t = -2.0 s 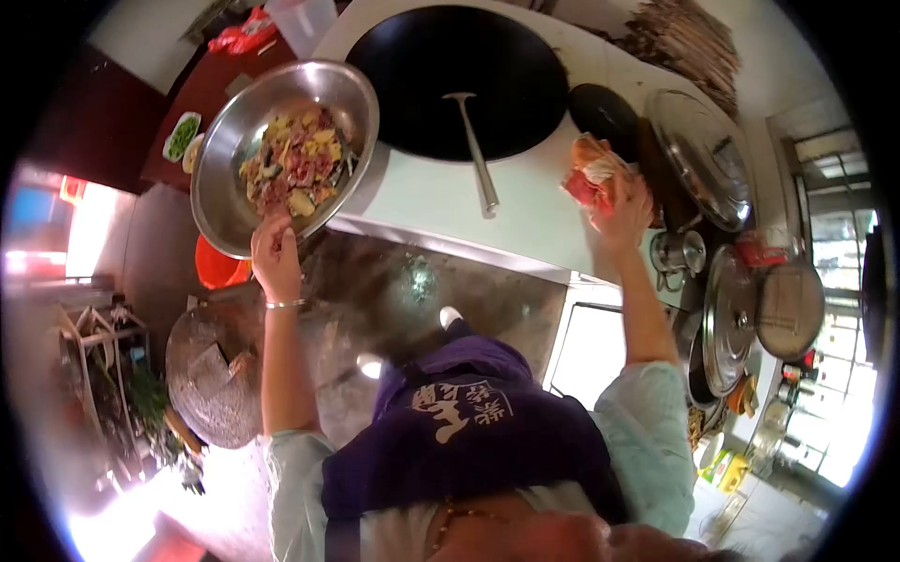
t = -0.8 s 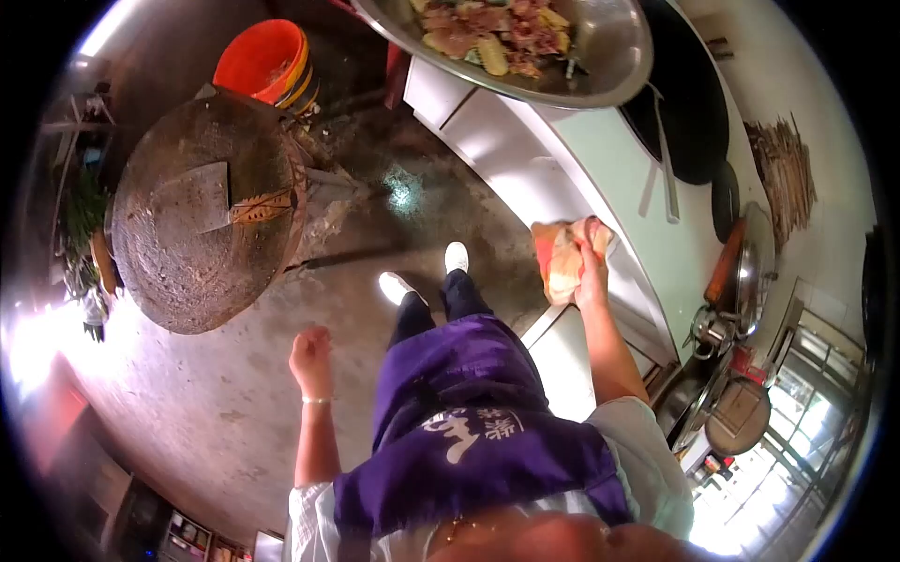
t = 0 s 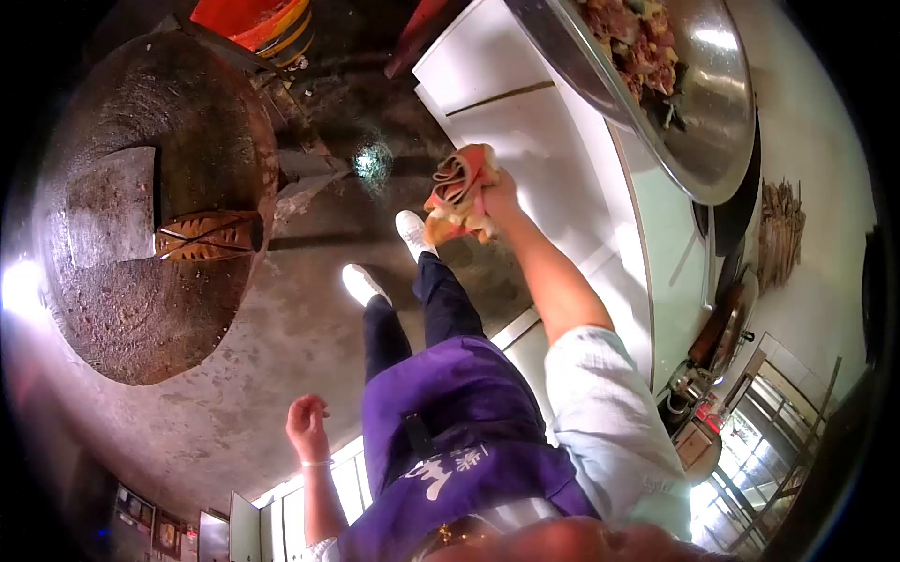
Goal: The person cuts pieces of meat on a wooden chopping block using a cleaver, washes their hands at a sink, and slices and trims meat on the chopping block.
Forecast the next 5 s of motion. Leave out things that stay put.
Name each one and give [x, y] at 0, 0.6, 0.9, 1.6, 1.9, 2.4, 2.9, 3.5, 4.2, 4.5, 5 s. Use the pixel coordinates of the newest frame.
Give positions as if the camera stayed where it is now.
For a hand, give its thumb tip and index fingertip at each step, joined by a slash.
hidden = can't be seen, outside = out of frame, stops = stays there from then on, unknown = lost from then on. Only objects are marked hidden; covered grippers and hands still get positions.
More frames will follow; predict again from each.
red and tan checked cloth: [460, 194] [470, 120] [454, 159] [396, 30] [463, 111] [518, 128] [353, 30] [558, 184] [441, 137] [453, 164] [415, 130]
left hand: [316, 402]/[315, 400] [327, 380]/[326, 376] [326, 389]/[326, 387] [331, 373]/[331, 371] [331, 370]/[331, 368] [338, 374]/[339, 371] [345, 372]/[346, 369] [342, 366]/[344, 364] [344, 383]/[345, 382] [343, 391]/[344, 389] [335, 410]/[336, 408]
right hand: [475, 172]/[474, 166] [498, 104]/[501, 104] [466, 127]/[459, 123] outside [522, 101]/[516, 77] [588, 126]/[577, 107] outside [634, 188]/[613, 160] [463, 98]/[451, 95] [486, 133]/[484, 121] [436, 91]/[427, 90]

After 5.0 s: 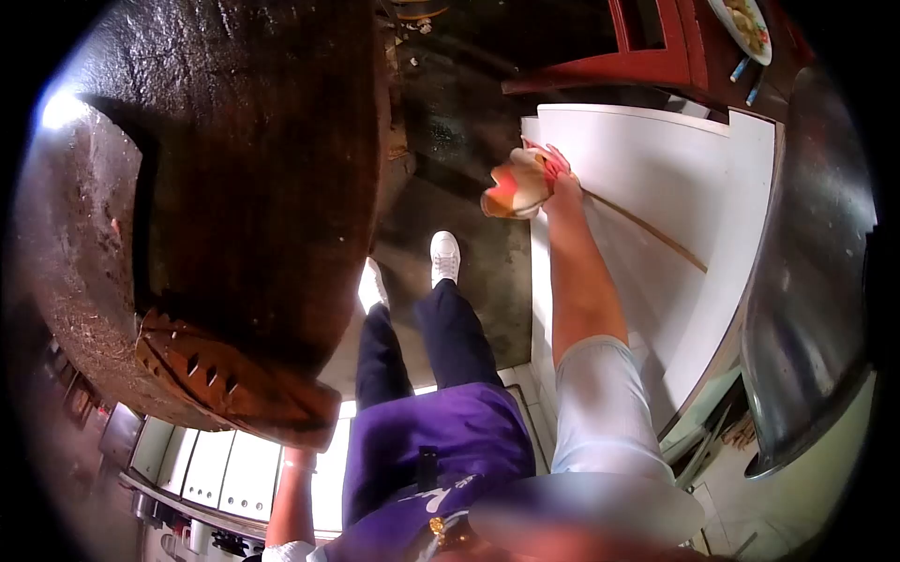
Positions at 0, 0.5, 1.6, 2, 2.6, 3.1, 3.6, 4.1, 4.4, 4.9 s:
large steel basin of chopped meat: [809, 281] [809, 281] [809, 281] [809, 281] [794, 229] [772, 215] [749, 209] [823, 255] stops
red and tan checked cloth: [520, 183] [608, 167] [602, 472] [645, 465] [667, 451] stops
wooden-handled cleaver: [105, 253] [105, 253] [105, 253] [105, 253] [105, 253] [105, 253] [105, 253] [105, 253] [319, 98] [396, 128]
left hand: [306, 406]/[308, 405] [325, 405]/[328, 401] [290, 470]/[294, 470] [288, 560]/[288, 549] unknown
right hand: [559, 154]/[550, 145] [669, 213]/[659, 197] [619, 540]/[623, 530] [681, 488]/[693, 483] [805, 348]/[817, 336] stops

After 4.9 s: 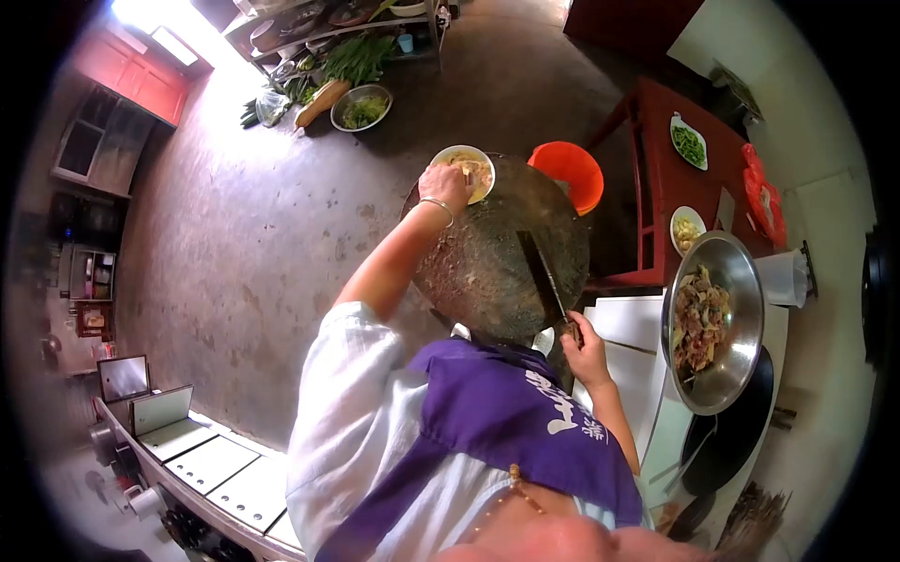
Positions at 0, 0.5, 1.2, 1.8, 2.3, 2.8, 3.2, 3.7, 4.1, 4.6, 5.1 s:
wooden-handled cleaver: [543, 281] [559, 279] [573, 279] [578, 281] [575, 276] [571, 276] [567, 273] [569, 274] [564, 275] [552, 283] [548, 282]
piece of raw meat: hidden hidden [454, 150] [530, 236] [543, 230] [512, 256] [510, 233] [507, 249] [507, 249] [502, 268] hidden
left hand: [469, 183]/[456, 182] [484, 185]/[460, 173] [451, 120]/[459, 127] [535, 228]/[542, 235] [535, 224]/[535, 239] [501, 266]/[498, 276] [498, 235]/[494, 231] [496, 274]/[498, 264] [500, 275]/[501, 269] [502, 284]/[500, 262] [499, 284]/[495, 265]
right hand: [565, 335]/[570, 311] [576, 337]/[578, 316] [588, 327]/[583, 315] [575, 323]/[577, 326] [568, 311]/[572, 307] [572, 317]/[582, 305] [572, 313]/[582, 301] [574, 312]/[584, 302] [572, 316]/[580, 308] [565, 321]/[573, 314] [563, 318]/[570, 313]

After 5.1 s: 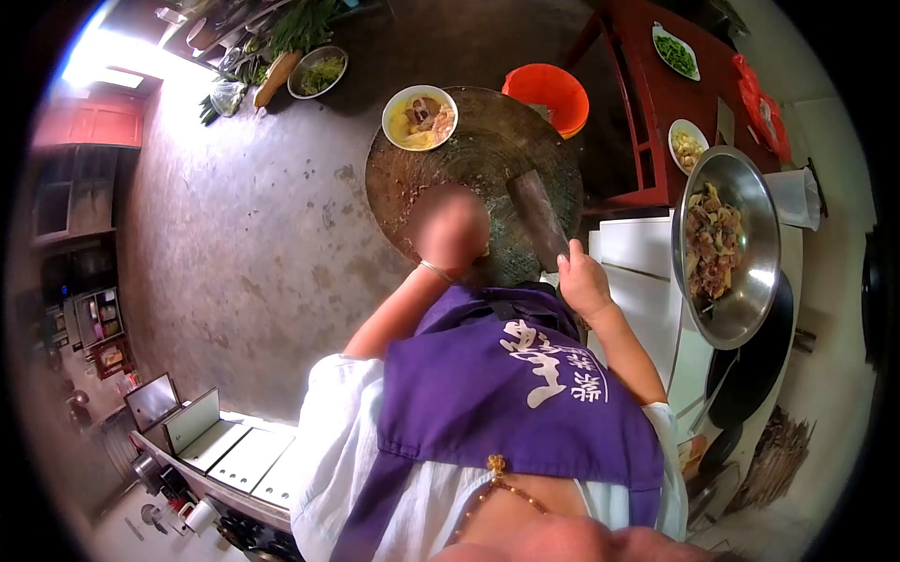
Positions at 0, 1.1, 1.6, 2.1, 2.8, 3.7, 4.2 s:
wooden-handled cleaver: [537, 219] [536, 214] [509, 222] [500, 244] [505, 229] [528, 226] [504, 239]
piece of raw meat: hidden [470, 214] [460, 211] [459, 225] [469, 239] [474, 225] [467, 237]
left hand: [482, 229]/[474, 209] [468, 241]/[470, 225] [466, 248]/[477, 227] [464, 266]/[470, 247] [463, 261]/[472, 243] [464, 259]/[473, 235] [467, 265]/[481, 246]
right hand: [559, 259]/[567, 251] [564, 256]/[569, 248] [544, 255]/[551, 247] [541, 274]/[546, 263] [553, 242]/[556, 233] [565, 251]/[575, 245] [546, 261]/[554, 256]

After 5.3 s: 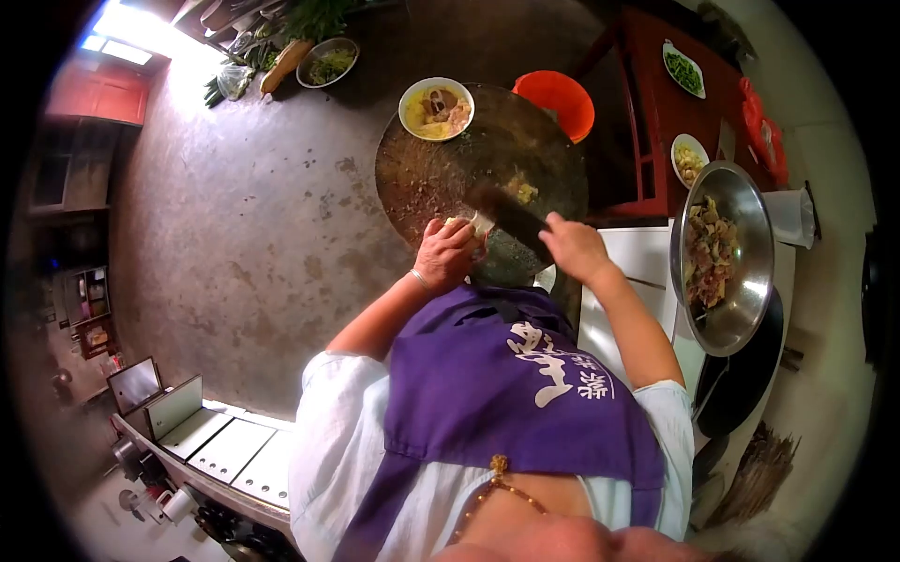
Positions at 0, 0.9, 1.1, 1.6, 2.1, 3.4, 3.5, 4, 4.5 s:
wooden-handled cleaver: [509, 216] [518, 217] [519, 210] [545, 203] [517, 222] [519, 229] [524, 226] [530, 214] [530, 209]
piece of raw meat: [475, 228] [470, 225] [465, 226] [474, 206] [477, 217] [481, 211] [484, 209] [490, 200] [492, 195]
left hand: [477, 251]/[486, 237] [466, 259]/[477, 242] [469, 273]/[477, 254] [469, 214]/[476, 202] [464, 252]/[475, 237] [483, 237]/[484, 217] [483, 232]/[487, 210] [499, 219]/[492, 199] [500, 219]/[493, 201]
right hand: [545, 234]/[554, 229] [551, 246]/[560, 244] [554, 236]/[564, 234] [572, 237]/[583, 236] [547, 253]/[558, 251] [546, 262]/[558, 253] [551, 255]/[562, 255] [556, 250]/[566, 248] [555, 244]/[566, 244]

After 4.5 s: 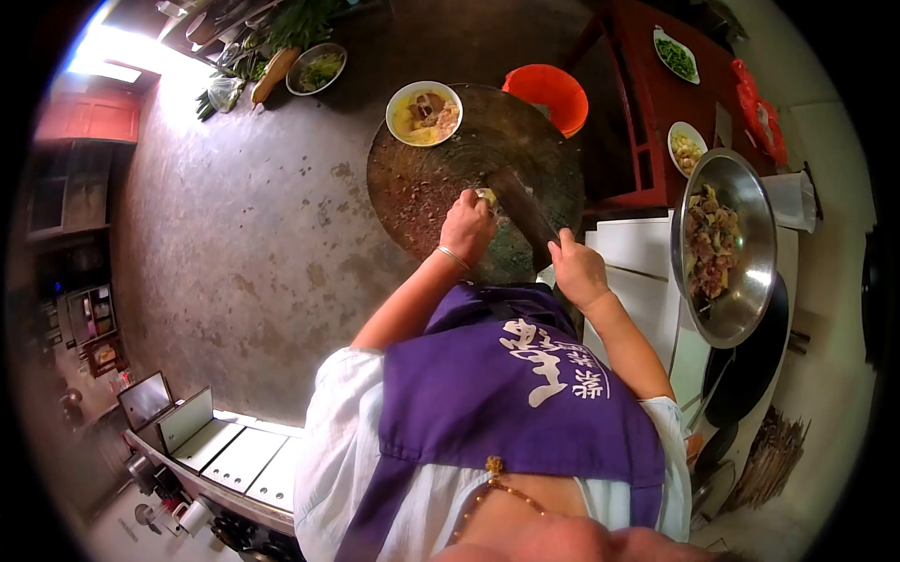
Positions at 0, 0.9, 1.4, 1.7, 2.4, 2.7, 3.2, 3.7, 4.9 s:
piece of raw meat: [485, 198] [486, 202] [485, 214] [488, 204] [481, 202] [477, 209] [456, 204] [472, 198] [470, 202]
left hand: [495, 222]/[486, 204] [488, 224]/[484, 212] [477, 231]/[479, 221] [485, 228]/[487, 212] [465, 235]/[480, 218] [465, 234]/[481, 214] [467, 241]/[482, 222] [476, 237]/[492, 220] [468, 236]/[483, 220]
right hand: [551, 246]/[562, 244] [555, 235]/[565, 233] [563, 223]/[572, 222] [551, 235]/[562, 233] [558, 229]/[568, 223] [558, 230]/[566, 223] [562, 235]/[570, 228] [578, 218]/[588, 214] [564, 230]/[577, 230]

